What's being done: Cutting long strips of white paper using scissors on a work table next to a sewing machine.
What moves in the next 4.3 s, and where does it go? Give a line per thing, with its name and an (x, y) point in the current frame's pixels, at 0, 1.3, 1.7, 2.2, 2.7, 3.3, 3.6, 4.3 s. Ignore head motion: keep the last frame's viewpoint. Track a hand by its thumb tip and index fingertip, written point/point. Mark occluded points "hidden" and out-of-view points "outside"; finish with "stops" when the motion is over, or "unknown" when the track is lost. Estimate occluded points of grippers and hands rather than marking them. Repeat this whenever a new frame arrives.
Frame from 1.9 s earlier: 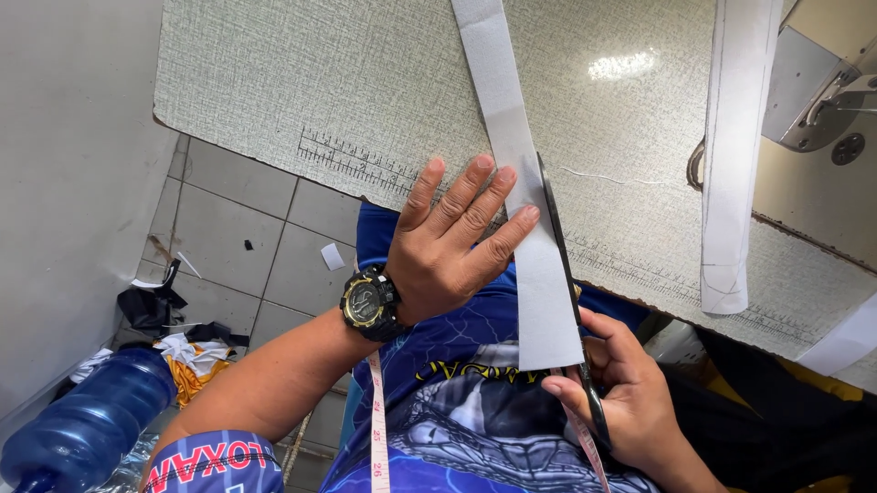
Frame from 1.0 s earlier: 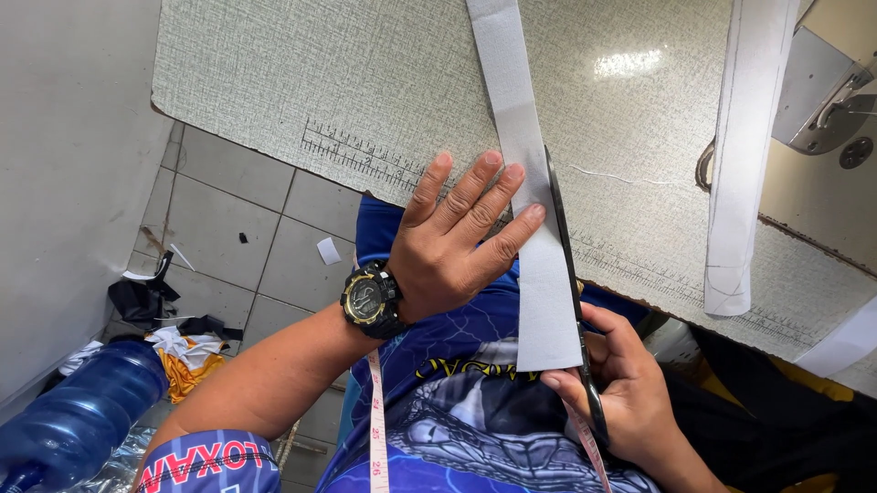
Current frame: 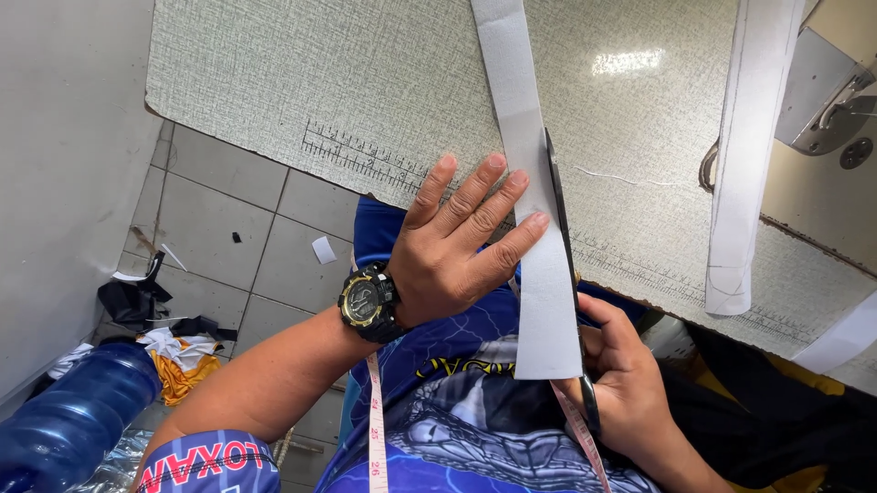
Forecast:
black tailor's scissors: (574, 294) (572, 285) (570, 277) (628, 305) (820, 315) outside stops
plain white paper strip with flared ends: (515, 96) (518, 99) (516, 101) (530, 103) outside outside (535, 33) (571, 265)
left hand: (522, 247)/(543, 223) (512, 211)/(538, 168) (514, 215)/(534, 173) (506, 226)/(537, 177) (543, 149)/(543, 67) (558, 157)/(537, 51) (567, 179)/(542, 93) (538, 173)/(578, 123)
right hand: (546, 370)/(568, 299) (540, 384)/(571, 293) (537, 380)/(570, 286) (598, 388)/(635, 317) (746, 369)/(832, 312) (700, 321)/(749, 302) (560, 300)/(556, 282) (681, 412)/(675, 395)

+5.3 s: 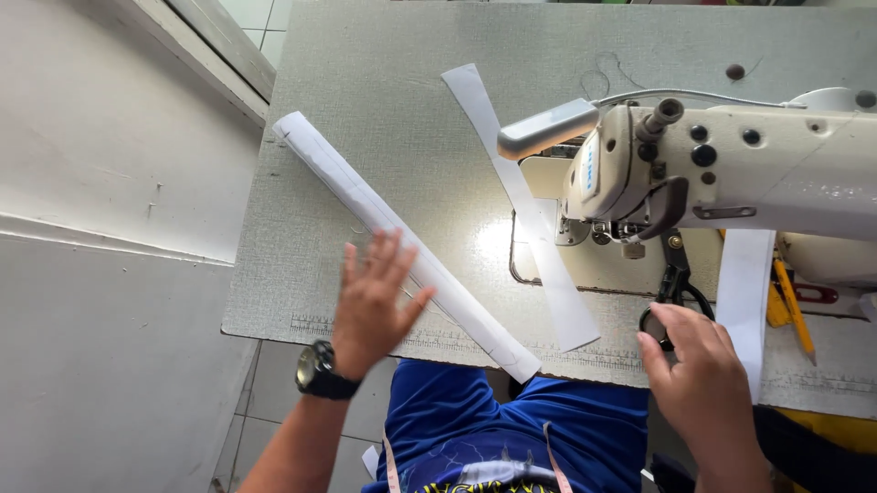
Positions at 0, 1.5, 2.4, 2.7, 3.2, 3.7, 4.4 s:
black tailor's scissors: (676, 274) (676, 274) (701, 338) (591, 419) (533, 410) (566, 418) (530, 413)
white paper strip with pencil outline: (400, 244) (331, 247) (351, 223) (357, 218) (299, 268) (331, 255) (357, 259)
left hand: (433, 291)/(417, 248) (415, 315)/(408, 289) (409, 297)/(394, 279) (421, 279)/(394, 242) (427, 306)/(385, 270) (439, 328)/(427, 288) (448, 320)/(420, 313)
right hand: (645, 341)/(654, 308) (639, 339)/(661, 308) (706, 424)/(729, 361) outside/(604, 422) (545, 492)/(546, 419) outside/(581, 429) outside/(546, 428)

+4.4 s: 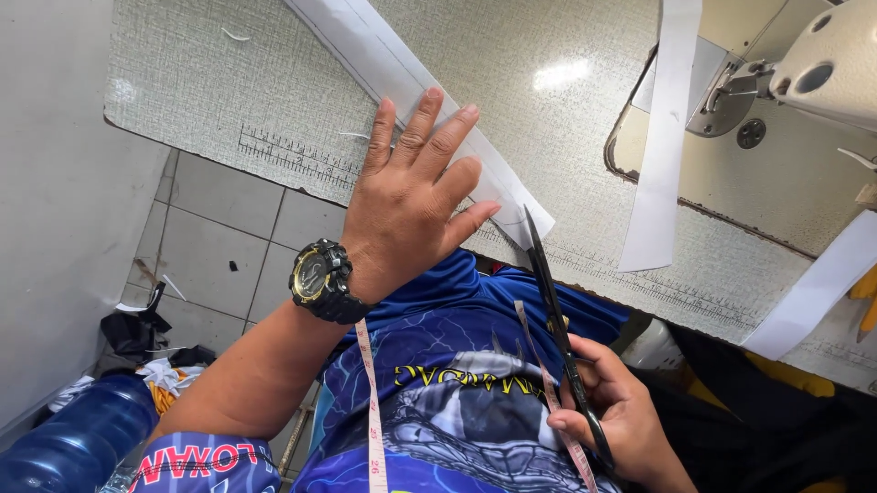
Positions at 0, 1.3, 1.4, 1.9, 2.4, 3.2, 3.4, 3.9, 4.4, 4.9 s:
black tailor's scissors: (559, 329) (557, 328) (557, 328) (553, 324) (553, 323) (552, 327) (548, 320) (548, 323) (543, 317) (540, 309)
white paper strip with pencil outline: (373, 52) (378, 60) (379, 61) (392, 69) (396, 75) (402, 80) (402, 82) (406, 84) (415, 95) (417, 98)
left hand: (503, 200)/(465, 181) (501, 201)/(464, 182) (501, 201)/(464, 182) (500, 217)/(463, 196) (500, 217)/(461, 198) (495, 226)/(466, 199) (495, 233)/(470, 202) (495, 231)/(466, 208) (471, 201)/(462, 171) (470, 205)/(463, 174)
right hand: (552, 418)/(562, 339) (547, 414)/(561, 341) (546, 412)/(560, 340) (544, 406)/(555, 333) (545, 404)/(556, 333) (548, 408)/(558, 336) (540, 402)/(552, 330) (544, 406)/(555, 332) (537, 398)/(549, 323) (531, 391)/(545, 315)

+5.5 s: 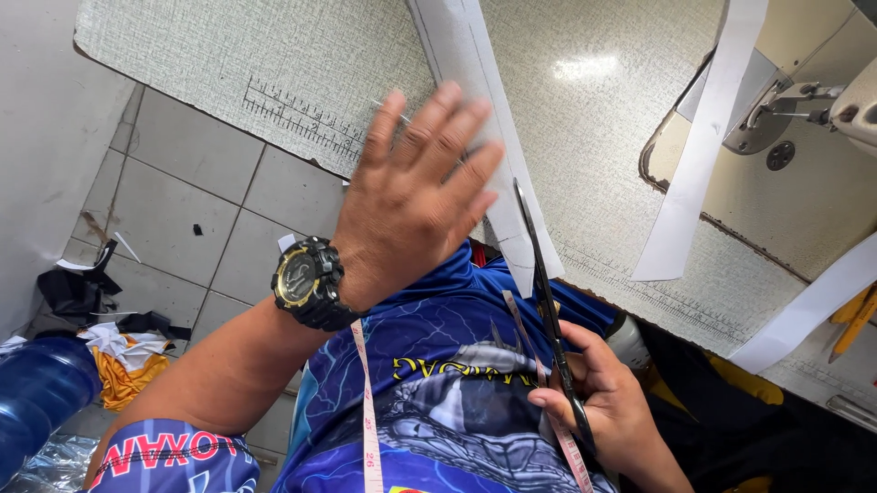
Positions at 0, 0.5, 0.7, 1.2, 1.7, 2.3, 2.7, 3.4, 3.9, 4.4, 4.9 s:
black tailor's scissors: (550, 312) (543, 302) (542, 303) (538, 299) (545, 327) (545, 339) (541, 335) (532, 331) (535, 339) (532, 327) (534, 336)
white paper strip with pencil outline: (466, 75) (467, 83) (467, 84) (469, 100) (481, 132) (467, 170) (476, 180) (470, 209) (470, 210) (485, 241) (483, 236)
left hand: (497, 186)/(496, 151) (487, 174)/(488, 124) (485, 173)/(487, 123) (486, 194)/(491, 148) (489, 268)/(485, 242) (494, 248)/(489, 287) (492, 250)/(488, 290) (491, 246)/(486, 294) (481, 233)/(478, 284) (490, 248)/(487, 292) (480, 230)/(476, 282)
right hand: (533, 398)/(548, 325) (527, 384)/(547, 314) (522, 386)/(543, 314) (518, 380)/(539, 309) (529, 404)/(545, 338) (529, 415)/(545, 348) (521, 410)/(539, 340) (514, 416)/(533, 339) (523, 425)/(541, 350) (512, 412)/(532, 333) (521, 429)/(538, 347)

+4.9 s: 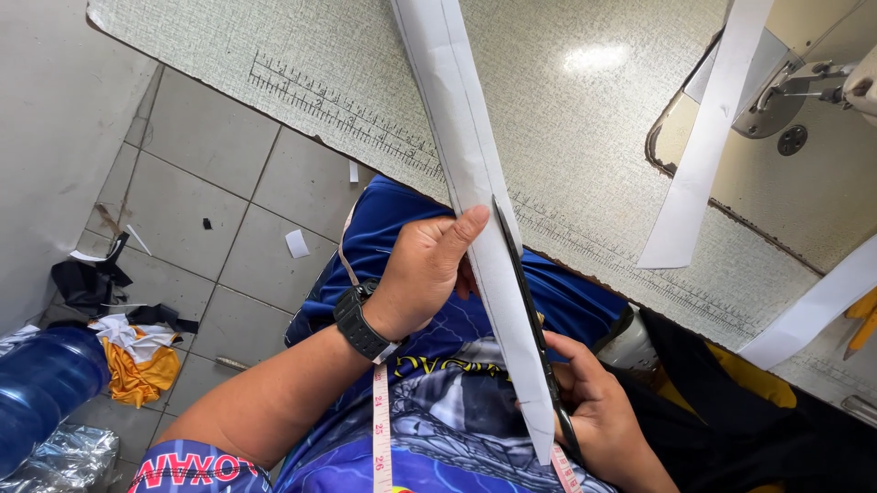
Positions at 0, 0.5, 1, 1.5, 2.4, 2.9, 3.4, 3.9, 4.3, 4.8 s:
white paper strip with pencil outline: (486, 219) (488, 237) (490, 262) (493, 273) (502, 297) (510, 311) (510, 319) (512, 324) (513, 330) (519, 350)
right hand: (522, 418)/(542, 337) (513, 400)/(533, 323) (520, 415)/(540, 341) (520, 408)/(537, 333) (520, 408)/(538, 328) (521, 404)/(542, 323) (529, 417)/(544, 338) (519, 407)/(540, 323) stops

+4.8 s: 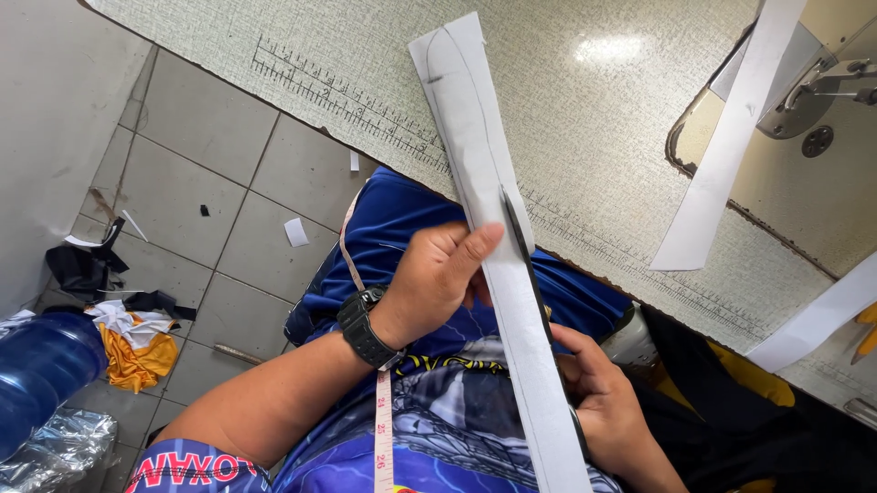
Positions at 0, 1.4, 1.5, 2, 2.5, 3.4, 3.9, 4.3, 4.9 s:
black tailor's scissors: (544, 319) (543, 309) (546, 316) (548, 313) (549, 320) (541, 303) (542, 311) (539, 299) (538, 300)
white paper strip with pencil outline: (530, 356) (543, 395) (545, 403) (554, 424) (557, 429) (543, 442) (544, 448) (529, 457) (511, 456)
left hand: (495, 231)/(493, 270) (505, 245)/(506, 277) (495, 229)/(491, 273) (501, 230)/(498, 269) (495, 221)/(491, 260) (503, 244)/(500, 275) (492, 222)/(478, 262) (499, 236)/(489, 266) (497, 237)/(488, 268)
right hand: (528, 413)/(549, 330) (522, 406)/(546, 322) (528, 413)/(549, 329) (528, 399)/(548, 323) (524, 411)/(546, 332) (518, 391)/(542, 309) (522, 403)/(544, 318) (520, 381)/(541, 307) (521, 383)/(540, 307)

